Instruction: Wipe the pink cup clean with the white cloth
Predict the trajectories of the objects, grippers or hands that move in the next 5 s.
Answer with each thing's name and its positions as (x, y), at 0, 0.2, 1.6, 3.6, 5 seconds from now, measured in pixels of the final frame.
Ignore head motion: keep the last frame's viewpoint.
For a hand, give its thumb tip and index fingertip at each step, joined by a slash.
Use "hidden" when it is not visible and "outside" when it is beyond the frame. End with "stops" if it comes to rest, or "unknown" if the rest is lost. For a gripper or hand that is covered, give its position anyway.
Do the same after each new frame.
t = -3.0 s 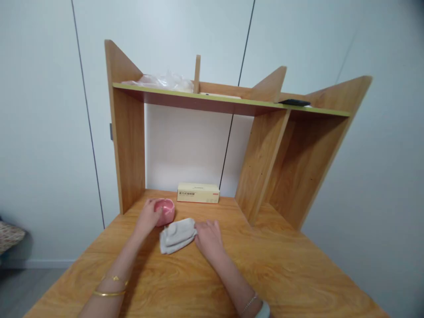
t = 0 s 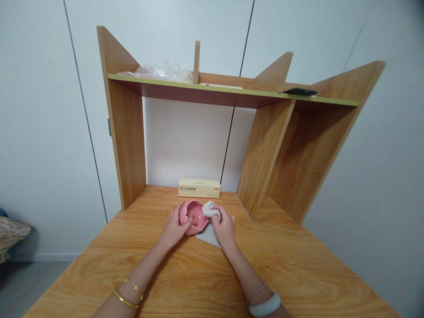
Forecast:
pink cup: (193, 217) (193, 218) (203, 220) (201, 218) (204, 212)
left hand: (191, 218)/(184, 203) (192, 219)/(186, 203) (206, 230)/(199, 205) (200, 227)/(191, 204) (203, 228)/(189, 204)
right hand: (214, 215)/(209, 211) (211, 217)/(206, 210) (211, 218)/(221, 201) stops

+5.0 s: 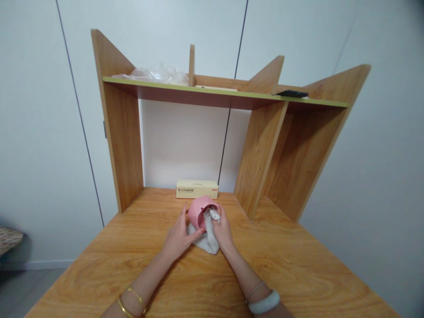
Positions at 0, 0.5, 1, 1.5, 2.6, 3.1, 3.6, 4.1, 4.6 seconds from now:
left hand: (201, 230)/(187, 205) (198, 232)/(191, 208) (197, 225)/(183, 202) (196, 230)/(189, 209) (201, 225)/(192, 202) (198, 222)/(188, 203) (195, 223)/(187, 203) (192, 225)/(188, 203) (195, 221)/(190, 208)
right hand: (213, 217)/(216, 203) (210, 219)/(219, 201) (211, 218)/(215, 203) (209, 219)/(217, 204) (208, 211)/(212, 205) (204, 213)/(211, 206) stops

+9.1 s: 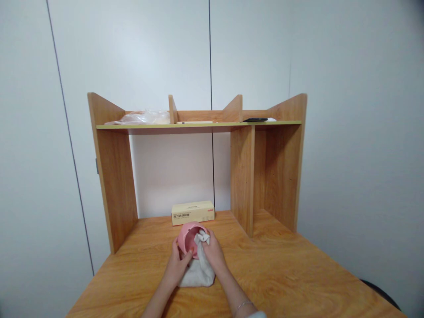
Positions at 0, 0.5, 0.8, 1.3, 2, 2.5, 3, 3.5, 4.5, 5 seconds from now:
pink cup: (191, 239) (191, 240) (191, 240) (191, 240) (191, 239) (191, 240) (192, 239) (192, 240) (183, 239) (173, 235)
left hand: (193, 249)/(183, 237) (192, 249)/(184, 237) (192, 249)/(184, 237) (192, 248)/(184, 236) (191, 248)/(184, 238) (191, 248)/(185, 237) (192, 246)/(185, 238) (193, 249)/(185, 236) (183, 239)/(182, 248) (168, 237)/(173, 242)
right hand: (204, 240)/(204, 230) (204, 240)/(208, 227) (203, 240)/(205, 231) (203, 239)/(207, 228) (202, 238)/(203, 231) (202, 238)/(204, 231) (203, 239)/(205, 230) (205, 236)/(210, 223) (194, 243)/(200, 220) (187, 233)/(190, 224)

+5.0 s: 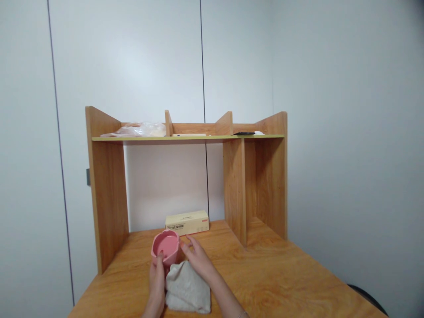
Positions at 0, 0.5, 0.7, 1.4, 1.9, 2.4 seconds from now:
pink cup: (167, 248) (193, 238) (219, 242) (222, 245) stops
white cloth: (187, 288) (187, 288) (187, 288) (187, 288) (188, 289) (229, 271)
left hand: (162, 250)/(167, 255) (175, 250)/(176, 246) (178, 253)/(180, 256) (175, 255)/(176, 260) (172, 264)/(172, 270) (178, 266)/(179, 268)
right hand: (182, 245)/(185, 235) (201, 232)/(198, 233) (223, 237)/(221, 239) (230, 236)/(230, 233) (208, 284)/(212, 288) (245, 258)/(241, 253)

